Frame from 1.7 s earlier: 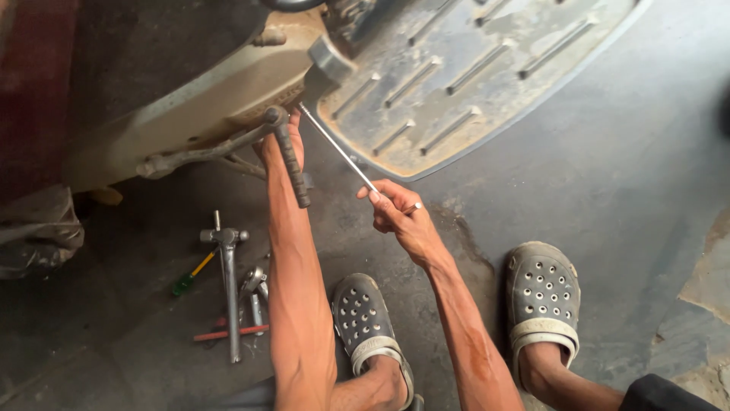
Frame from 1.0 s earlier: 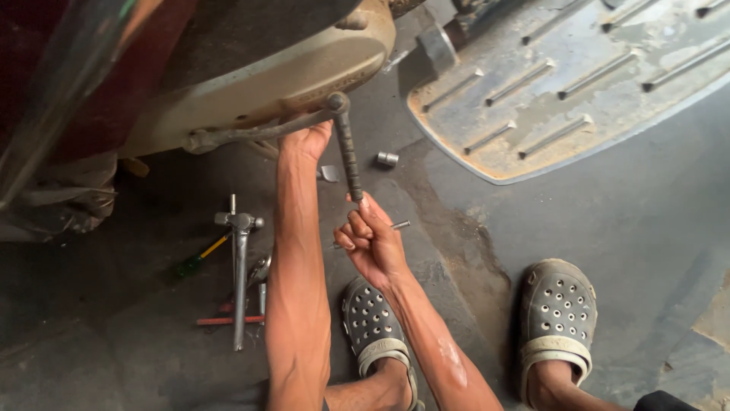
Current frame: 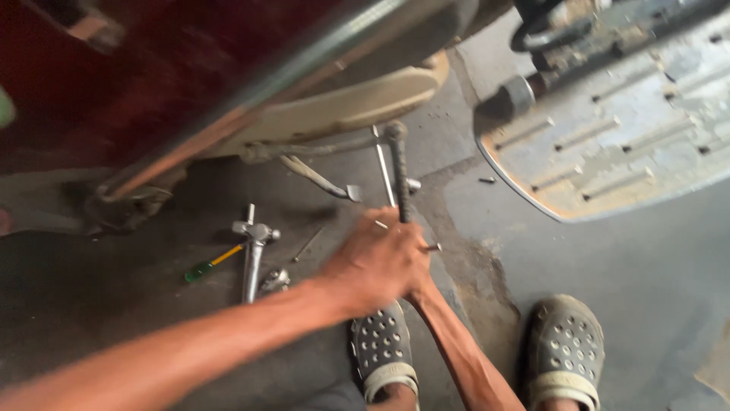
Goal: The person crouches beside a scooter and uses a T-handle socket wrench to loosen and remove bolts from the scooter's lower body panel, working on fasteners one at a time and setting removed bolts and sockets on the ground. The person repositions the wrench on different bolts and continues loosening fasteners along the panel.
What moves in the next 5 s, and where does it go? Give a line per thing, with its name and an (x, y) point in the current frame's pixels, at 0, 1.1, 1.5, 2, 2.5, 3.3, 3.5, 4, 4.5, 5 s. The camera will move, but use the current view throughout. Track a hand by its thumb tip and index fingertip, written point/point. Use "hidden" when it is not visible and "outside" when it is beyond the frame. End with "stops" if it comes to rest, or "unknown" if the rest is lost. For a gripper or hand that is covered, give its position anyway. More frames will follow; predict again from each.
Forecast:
steel T-handle socket wrench: (388, 188) (378, 189) (382, 174) (377, 180) (387, 176) stops
left hand: (419, 270)/(410, 253) (378, 171)/(380, 169) (387, 157)/(388, 157) (379, 152)/(387, 146) (387, 156)/(385, 155) (385, 154)/(381, 149) (380, 149)/(385, 137) (384, 149)/(386, 147) (379, 153)/(387, 137) (382, 145)/(383, 144)
right hand: (385, 232)/(378, 218) (377, 251)/(397, 230) (375, 216)/(386, 181) (378, 200)/(371, 210) (381, 209)/(376, 199) (377, 205)/(379, 204) (384, 203)/(380, 205) (385, 202)/(389, 206) (387, 202)/(383, 206) (381, 204)/(388, 209)

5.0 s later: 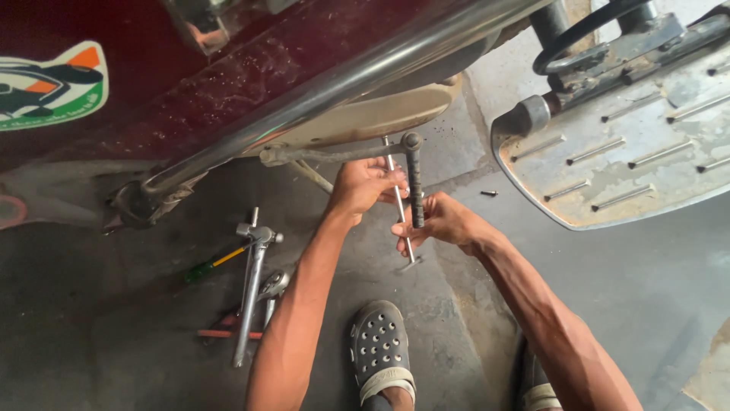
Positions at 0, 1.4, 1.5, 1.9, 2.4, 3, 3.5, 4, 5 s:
steel T-handle socket wrench: (399, 203) (395, 208) (397, 209) (473, 229) (437, 258) (367, 244) (379, 229) (312, 246) (311, 250)
left hand: (400, 174)/(399, 171) (388, 156)/(393, 141) (382, 143)/(389, 134) (383, 144)/(382, 133) (389, 176)/(392, 172) (310, 173)/(310, 158) (300, 157)/(298, 154) (277, 165)/(280, 160) (285, 176)/(291, 173)
right hand: (397, 232)/(403, 237) (395, 226)/(392, 236) (393, 230)/(399, 238) (476, 263)/(493, 278) (471, 264)/(440, 261) (373, 308)/(366, 268) (405, 255)/(389, 261) (319, 273)/(310, 274) (289, 270)/(290, 265)

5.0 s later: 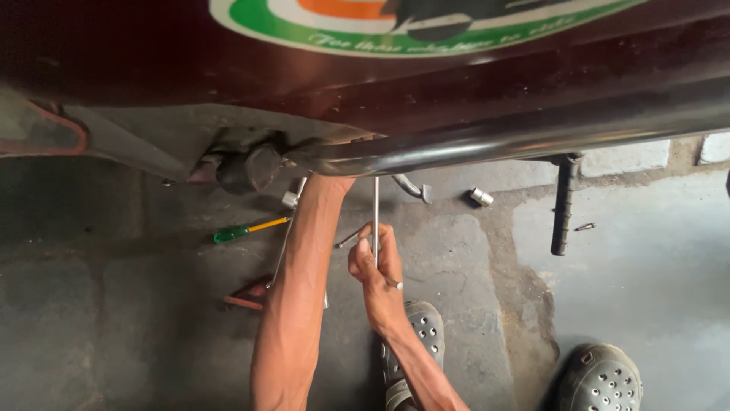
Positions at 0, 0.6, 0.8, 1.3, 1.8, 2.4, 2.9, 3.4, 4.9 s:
steel T-handle socket wrench: (376, 223) (381, 216) (376, 210) (382, 214) (399, 197) (393, 197) (393, 207) (394, 209) (399, 214)
left hand: (356, 136)/(361, 135) (439, 301)/(405, 302) (419, 284)/(398, 294) (413, 301)/(403, 298) (367, 214)/(370, 197) (410, 165)/(410, 167) (402, 154)/(409, 144) (404, 160)/(403, 155) (397, 168)/(410, 153)
right hand: (360, 241)/(358, 235) (420, 283)/(403, 236) (382, 276)/(372, 265) (364, 283)/(363, 270) (391, 258)/(423, 224) (372, 234)/(396, 226) (389, 229)/(377, 245) (390, 236)/(384, 246) (390, 240)/(377, 256)

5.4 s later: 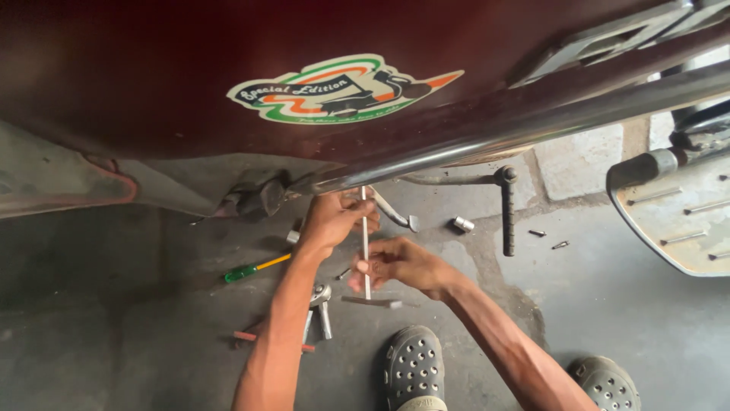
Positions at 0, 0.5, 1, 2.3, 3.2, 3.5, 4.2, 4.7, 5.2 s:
steel T-handle socket wrench: (365, 242) (374, 242) (373, 245) (408, 246) (353, 242) (347, 239) (336, 232) (350, 226) (318, 234)
left hand: (371, 203)/(370, 195) (376, 204)/(376, 197) (363, 192)/(376, 177) (313, 151)/(311, 141) (301, 156)/(306, 148) (305, 160)/(307, 156) (387, 292)/(366, 295) (330, 244)/(330, 233) (329, 201)/(341, 201)
right hand: (360, 266)/(360, 273) (363, 262)/(366, 277) (369, 256)/(359, 267) (441, 277)/(411, 276) (346, 273)/(340, 260) (330, 269)/(325, 257) (301, 300)/(304, 273) (360, 281)/(369, 240) (349, 246)/(339, 247)

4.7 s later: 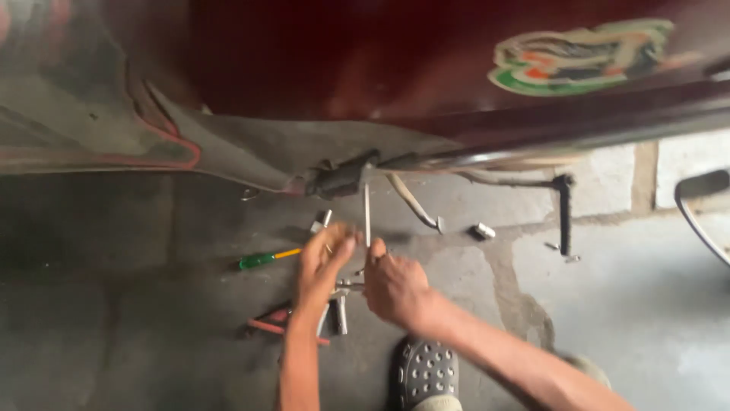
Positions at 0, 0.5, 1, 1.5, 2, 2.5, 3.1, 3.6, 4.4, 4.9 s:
steel T-handle socket wrench: (367, 226) (337, 230) (352, 231) (357, 229) (350, 229) (353, 230) (349, 228) (356, 229) (352, 232) (368, 231)
left hand: (351, 240)/(350, 230) (352, 199)/(362, 201) (355, 193)/(363, 192) (358, 193)/(366, 189) (357, 192)/(357, 190) (353, 193)/(363, 187) (353, 190)/(359, 186) (353, 192)/(361, 189) (355, 195)/(361, 191) (341, 157)/(340, 148)
right hand: (372, 280)/(383, 241) (370, 244)/(357, 245) (346, 252)/(347, 259) (352, 243)/(343, 253) (348, 246)/(348, 257) (356, 247)/(342, 255) (348, 245)/(347, 256) (351, 243)/(343, 254) (347, 275)/(335, 282) (372, 274)/(372, 249)

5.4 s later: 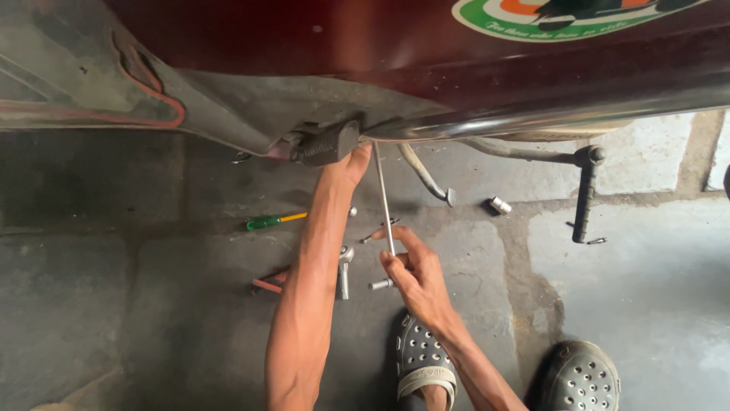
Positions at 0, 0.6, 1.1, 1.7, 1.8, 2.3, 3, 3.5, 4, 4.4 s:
steel T-handle socket wrench: (386, 215) (386, 207) (357, 210) (365, 206) (358, 203) (361, 203) (355, 208) (364, 205) (361, 198) (362, 198)
left hand: (344, 117)/(348, 108) (343, 115)/(347, 109) (361, 154)/(369, 153) (364, 142)/(373, 148) (362, 134)/(372, 144) (359, 137)/(370, 144) (363, 135)/(352, 148) (362, 130)/(359, 143) (359, 134)/(357, 135) (362, 145)/(360, 139)
right hand: (387, 258)/(378, 237) (376, 236)/(362, 221) (347, 244)/(353, 245) (369, 226)/(345, 240) (357, 233)/(357, 237) (347, 220)/(358, 227) (349, 238)/(324, 251) (356, 224)/(340, 241) (358, 217)/(355, 223) (333, 225)/(346, 219)

